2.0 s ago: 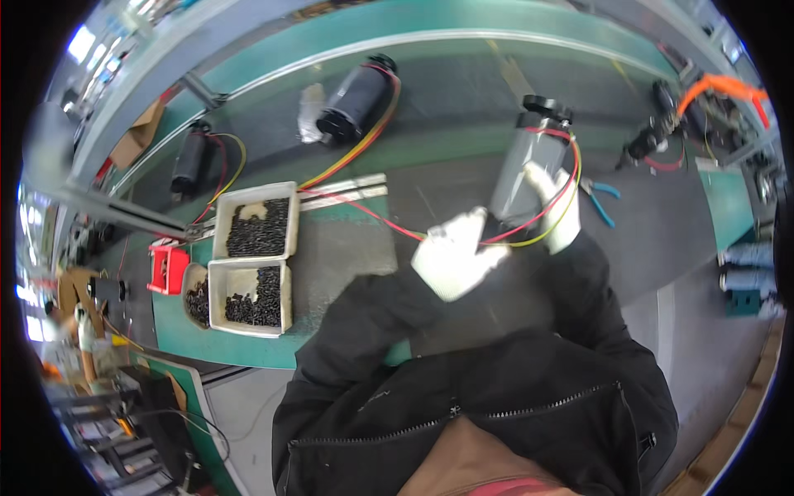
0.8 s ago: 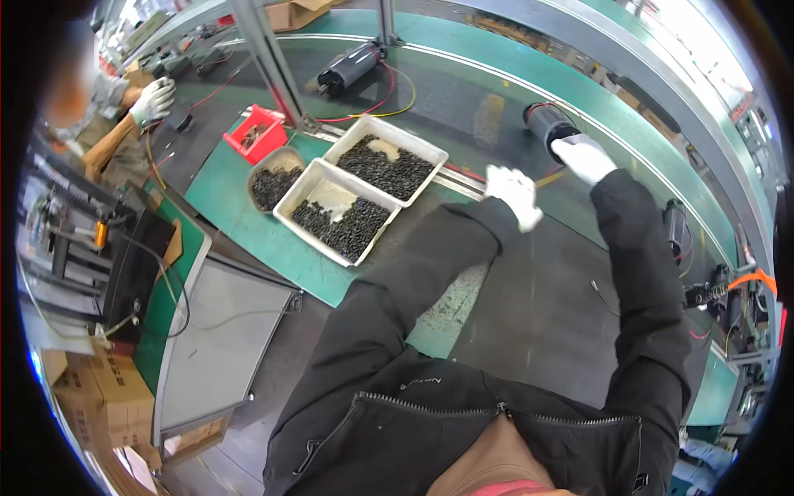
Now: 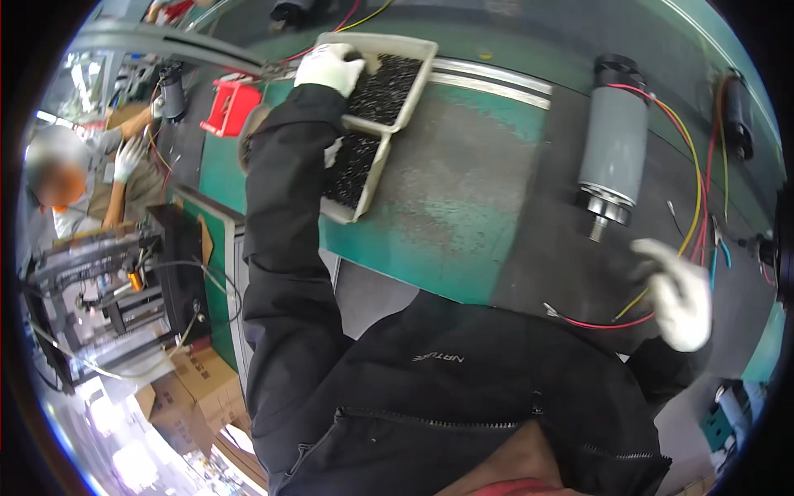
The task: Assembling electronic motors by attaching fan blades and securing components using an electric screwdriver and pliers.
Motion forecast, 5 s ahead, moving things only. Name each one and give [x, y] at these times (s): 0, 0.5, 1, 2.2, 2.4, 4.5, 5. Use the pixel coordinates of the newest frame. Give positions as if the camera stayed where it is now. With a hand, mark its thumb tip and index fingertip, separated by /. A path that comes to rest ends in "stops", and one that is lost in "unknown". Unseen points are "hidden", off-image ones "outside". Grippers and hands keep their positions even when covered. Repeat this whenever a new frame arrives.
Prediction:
grey cylindrical motor with wires: [615, 139] [615, 139] [615, 139] [615, 139] [615, 139] [613, 170] [616, 144]
black power screwdriver: [765, 248] [772, 253] [752, 326] [695, 290] [696, 289] [673, 252] [703, 274]
left hand: [355, 63]/[345, 54] [340, 56]/[332, 49] [596, 221]/[617, 204] [608, 281]/[622, 270] [601, 270]/[616, 255] [591, 221]/[598, 230] [601, 247]/[590, 228]
right hand: [663, 275]/[651, 242] [772, 255]/[778, 235] unknown

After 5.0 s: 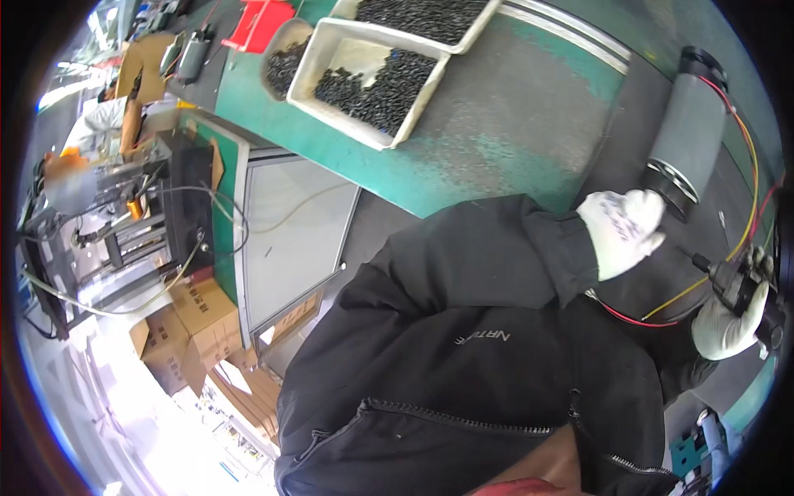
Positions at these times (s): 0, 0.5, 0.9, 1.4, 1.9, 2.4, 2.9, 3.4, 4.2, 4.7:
grey cylindrical motor with wires: [689, 130] [690, 142] [690, 142] [690, 142] [690, 142] [686, 156] stops
black power screwdriver: [742, 293] [738, 292] [742, 305] [754, 319] [739, 303] [741, 263] [734, 245] [750, 271] hidden hidden
left hand: [654, 233]/[647, 209] [348, 70]/[340, 64] [532, 127]/[533, 100] [653, 237]/[664, 226] [650, 241]/[661, 241] [660, 210]/[665, 219] [661, 218]/[655, 229] [660, 214]/[657, 218] [643, 193]/[657, 216] [640, 184]/[659, 219]
right hand: [763, 295]/[766, 264] [754, 297]/[759, 276] [764, 319]/[776, 288] unknown

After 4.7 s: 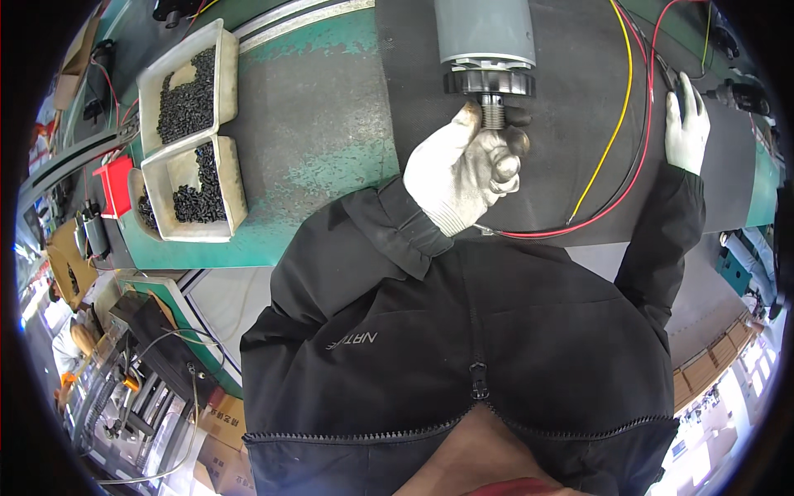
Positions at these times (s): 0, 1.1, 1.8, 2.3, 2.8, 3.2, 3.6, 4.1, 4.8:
grey cylindrical motor with wires: [485, 32] outside stops
blue-handled pliers: [671, 82] [671, 99] [680, 110] [703, 128] [720, 127] [715, 79] [670, 70] [696, 103] [676, 8]
small retaining ring: hidden hidden hidden hidden hidden hidden [531, 28] [528, 50] hidden
left hand: [466, 102]/[518, 119] [149, 181]/[140, 181] [151, 175]/[139, 170] [130, 192]/[129, 193] [116, 208]/[120, 202] [494, 50]/[498, 35] [495, 43]/[500, 18] [486, 47]/[476, 20] outside
right hand: [672, 94]/[682, 74] [668, 103]/[678, 99] [666, 103]/[678, 97] [686, 114]/[691, 103] [707, 129]/[710, 105] [636, 99]/[640, 31] [628, 104]/[626, 26] [638, 112]/[642, 34] [637, 52]/outside

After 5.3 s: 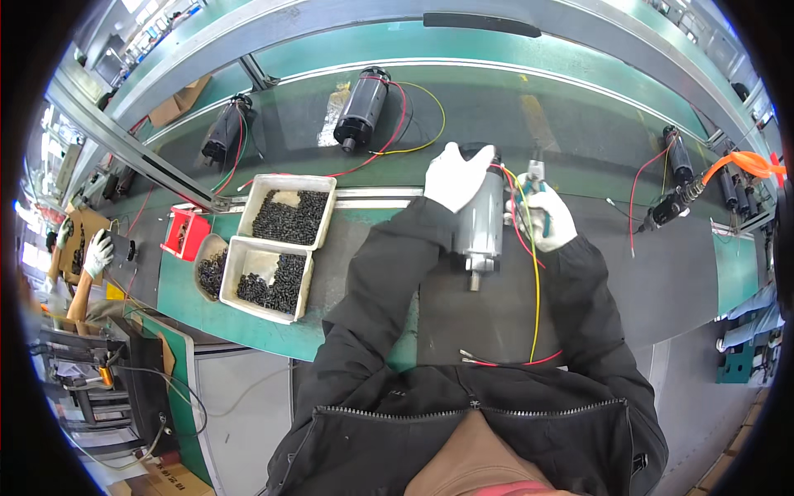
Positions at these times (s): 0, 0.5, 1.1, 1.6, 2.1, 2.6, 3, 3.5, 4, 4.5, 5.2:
grey cylindrical motor with wires: [480, 211] [515, 269] [501, 286] [519, 284] [512, 307] [565, 226] [547, 113] [590, 113] stops
grey cylindrical motor with wires: [361, 109] [361, 109] [361, 109] [361, 109] [361, 109] [361, 109] [361, 109] [400, 94] [399, 97] [459, 179] [463, 214]
blue-handled pliers: [537, 188] [581, 256] [591, 202] [588, 228] stops
small retaining ring: hidden [516, 268] [502, 281] [526, 284] [516, 311] hidden hidden hidden hidden hidden hidden
left hand: [489, 150]/[461, 154] [512, 335]/[520, 209] [506, 361]/[503, 259] [529, 349]/[532, 272] [526, 346]/[522, 293] [562, 260]/[553, 190] [568, 306]/[563, 296] [504, 289]/[517, 295] [421, 178]/[388, 150] [496, 351]/[497, 329] [283, 185]/[271, 182]
right hand: [534, 202]/[524, 184] [616, 258]/[581, 214] [589, 210]/[582, 180] [488, 314]/[505, 244] [484, 314]/[533, 251] [505, 275]/[522, 239] [559, 103]/[566, 107] [396, 121]/[396, 132] [397, 117]/[401, 131] [488, 236]/[495, 253] [682, 204]/[701, 204]

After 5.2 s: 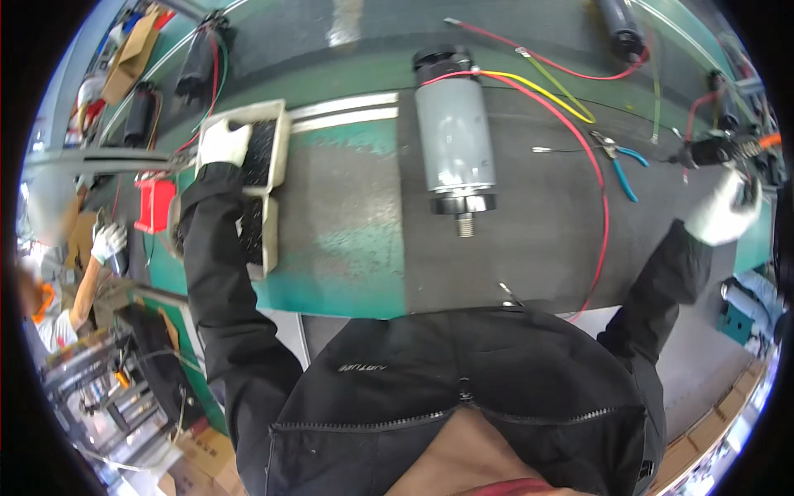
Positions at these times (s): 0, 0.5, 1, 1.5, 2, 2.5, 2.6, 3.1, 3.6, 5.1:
grey cylindrical motor with wires: [454, 134] [454, 134] [454, 134] [454, 134] [454, 134] [454, 134] [454, 134] [454, 134] [454, 134] [458, 167]
black power screwdriver: [712, 151] [709, 138] [717, 146] [691, 204] [687, 198] [604, 224] [565, 233] [503, 242] [473, 244] [465, 232]
left hand: [249, 124]/[238, 123] [252, 122]/[242, 120] [256, 116]/[249, 116] [254, 117]/[246, 118] [254, 120]/[238, 122] [459, 241]/[463, 213] [472, 242]/[475, 209] [492, 248]/[497, 228] [492, 257]/[500, 266] [476, 216]/[489, 222]
right hand: [729, 165]/[747, 173] [686, 125]/[691, 108] [692, 129]/[700, 116] [685, 203]/[688, 144] [674, 200]/[670, 149] [750, 269]/[737, 157] [743, 285]/[734, 167] [718, 294]/[694, 186] [686, 283]/[641, 192] [586, 212]/[593, 174]

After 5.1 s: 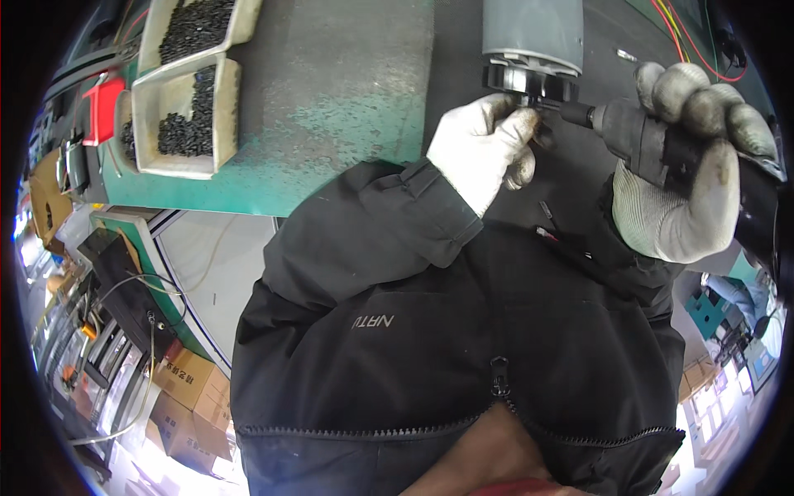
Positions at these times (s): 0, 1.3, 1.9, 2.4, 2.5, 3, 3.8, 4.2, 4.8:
grey cylindrical motor with wires: [532, 35] [543, 9] [543, 9] [543, 9] [543, 9] [537, 30] [549, 32] [537, 27] [558, 34]
black power screwdriver: [664, 151] [720, 207] [767, 230] [740, 211] [738, 212] [693, 151] [650, 155] [762, 202] hidden
blue-handled pliers: [698, 121] [698, 121] [698, 121] [698, 121] [698, 121] [698, 121] [698, 121] [698, 121] [712, 155]
left hand: [537, 110]/[543, 123] [173, 88]/[167, 89] [546, 73]/[598, 97] [572, 115]/[561, 122] [558, 106]/[560, 117] [520, 101]/[545, 124] [541, 118]/[547, 131] [531, 142]/[505, 115] [141, 130]/[139, 142]
right hand: [725, 180]/[754, 147] [750, 213]/[753, 175] unknown

